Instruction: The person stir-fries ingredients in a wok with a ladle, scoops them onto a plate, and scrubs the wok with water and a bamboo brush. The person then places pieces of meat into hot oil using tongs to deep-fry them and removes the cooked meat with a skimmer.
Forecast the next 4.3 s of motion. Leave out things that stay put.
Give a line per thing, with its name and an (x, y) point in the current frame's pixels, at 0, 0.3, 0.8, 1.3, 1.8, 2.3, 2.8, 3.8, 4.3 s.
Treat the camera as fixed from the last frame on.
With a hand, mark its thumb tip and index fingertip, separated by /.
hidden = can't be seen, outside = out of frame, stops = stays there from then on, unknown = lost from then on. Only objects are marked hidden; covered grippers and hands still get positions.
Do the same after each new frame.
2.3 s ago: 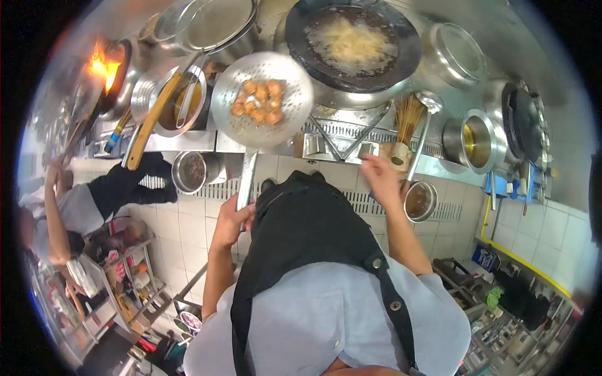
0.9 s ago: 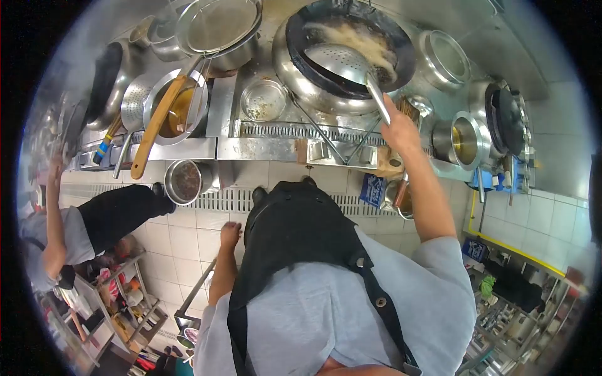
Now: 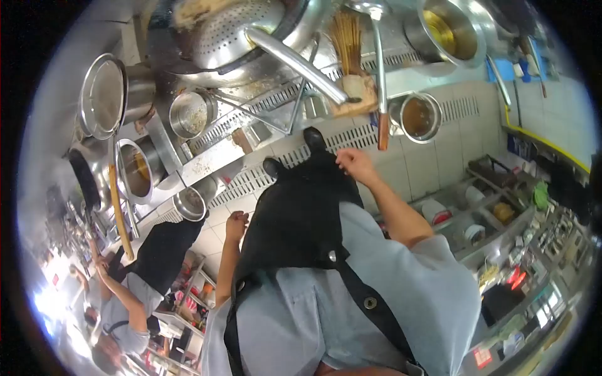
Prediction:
perforated steel skimmer: (240, 33) (240, 33) (240, 33) (240, 33) (237, 35) (237, 32) (285, 11) (140, 132) (176, 123)
wire mesh strainer with metal handle: (103, 94) (103, 94) (103, 94) (103, 94) (102, 69) (213, 5) (209, 21) (241, 29) (241, 29)
left hand: (243, 216)/(241, 214) (242, 218)/(236, 214) (245, 231)/(239, 228) (146, 215)/(155, 200) (127, 224)/(126, 214) (117, 168)/(115, 146) (174, 180)/(162, 155) (253, 191)/(277, 166) (210, 199)/(223, 188)
right hand: (341, 148)/(339, 149) (327, 120)/(328, 116) (325, 130)/(327, 127) (330, 112)/(337, 75) (320, 126)/(301, 77) (331, 104)/(322, 68) (394, 133)/(401, 96) (192, 208)/(184, 202) (220, 186)/(218, 186)

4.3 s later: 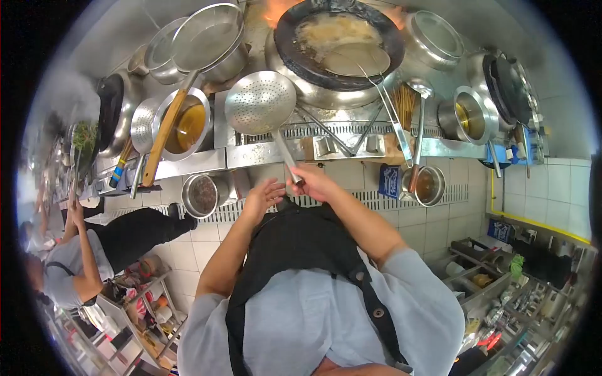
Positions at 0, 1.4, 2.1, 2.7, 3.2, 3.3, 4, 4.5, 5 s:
long steel ladle with reddish wooden grip: (420, 132) (434, 124) (383, 58) (430, 127) (425, 142) stops
left hand: (266, 179)/(274, 179) (385, 127)/(379, 117) (358, 86)/(354, 82) (413, 138)/(417, 117) unknown
right hand: (290, 168)/(282, 169) (423, 155)/(427, 144) (400, 94)/(400, 78) (422, 165)/(432, 156) (381, 262)/(381, 260) (372, 273)/(375, 270) (443, 280)/(438, 279) (475, 265)/(474, 262) (523, 196)/(524, 193)

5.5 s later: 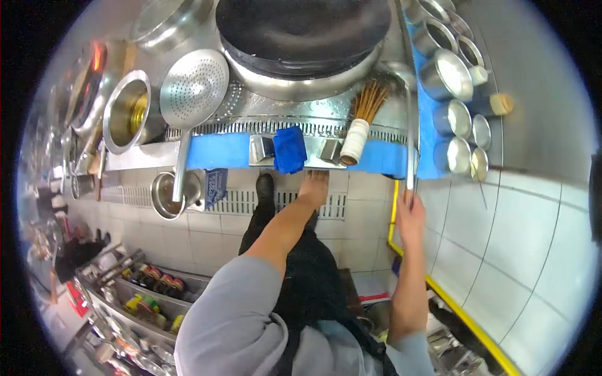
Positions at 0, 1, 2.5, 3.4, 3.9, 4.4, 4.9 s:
long steel ladle with orange wooden grip: (411, 136) (136, 25) outside outside (429, 135) (380, 101) (380, 101)
blue cloth: (290, 149) (290, 149) (192, 152) (271, 90) (288, 73) (255, 104) (217, 153)
bamboo brush with white handle: (361, 124) (361, 124) (361, 124) (361, 124) (361, 124) (361, 120) (300, 22)
black wok with loop handles: (303, 28) (303, 28) (303, 28) (303, 28) (302, 12) (297, 12) (297, 12)
left hand: (319, 191)/(320, 172) (169, 193)/(174, 194) (174, 149)/(181, 138) (241, 72)/(265, 78) (277, 58)/(278, 62) (235, 86)/(248, 88) (194, 141)/(210, 135)
right hand: (398, 199)/(401, 198) (128, 35)/(130, 35) (168, 26)/(174, 22) (297, 117)/(300, 100) (402, 208)/(419, 189) (356, 154)/(373, 126) (313, 29)/(302, 11)

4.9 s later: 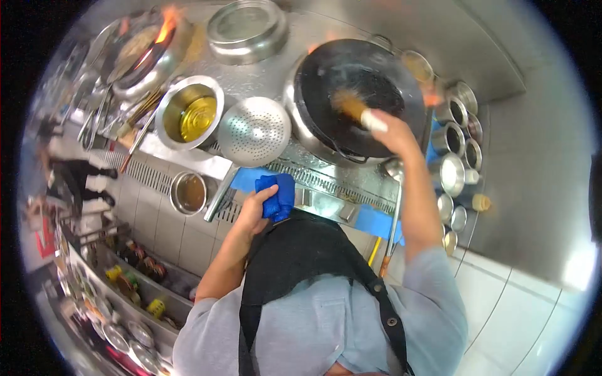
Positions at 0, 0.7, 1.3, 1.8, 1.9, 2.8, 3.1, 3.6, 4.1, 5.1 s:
long steel ladle with orange wooden grip: (396, 211) (396, 211) (396, 211) (396, 211) (396, 211) (396, 211) (396, 211) (421, 227) (464, 228) (420, 189)
blue cloth: (277, 196) (285, 208) (264, 217) (297, 198) (311, 192) (344, 168) (348, 159) (342, 188) (379, 167) (347, 153)
bamboo brush with white handle: (360, 112) (349, 125) (384, 111) (387, 97) (361, 90) (411, 148) (386, 189) (374, 193) stops
black wok with loop handles: (362, 97) (362, 97) (362, 97) (362, 97) (362, 97) (363, 103) (363, 103) (359, 118) (403, 106) (371, 104)
left hand: (272, 186)/(279, 183) (285, 198)/(290, 193) (264, 208)/(268, 200) (293, 185)/(297, 183) (305, 178)/(310, 178) (335, 143)/(342, 153) (347, 143)/(346, 146) (337, 175)/(335, 172) (373, 158)/(362, 141) (342, 143)/(338, 146)
right hand: (373, 138)/(371, 118) (369, 149)/(360, 125) (389, 129)/(383, 116) (385, 127)/(389, 109) (363, 119)/(370, 102) (409, 178)/(417, 156) (371, 214)/(391, 203) (380, 259)/(384, 259) (405, 245)/(404, 247) (378, 220)/(380, 223)

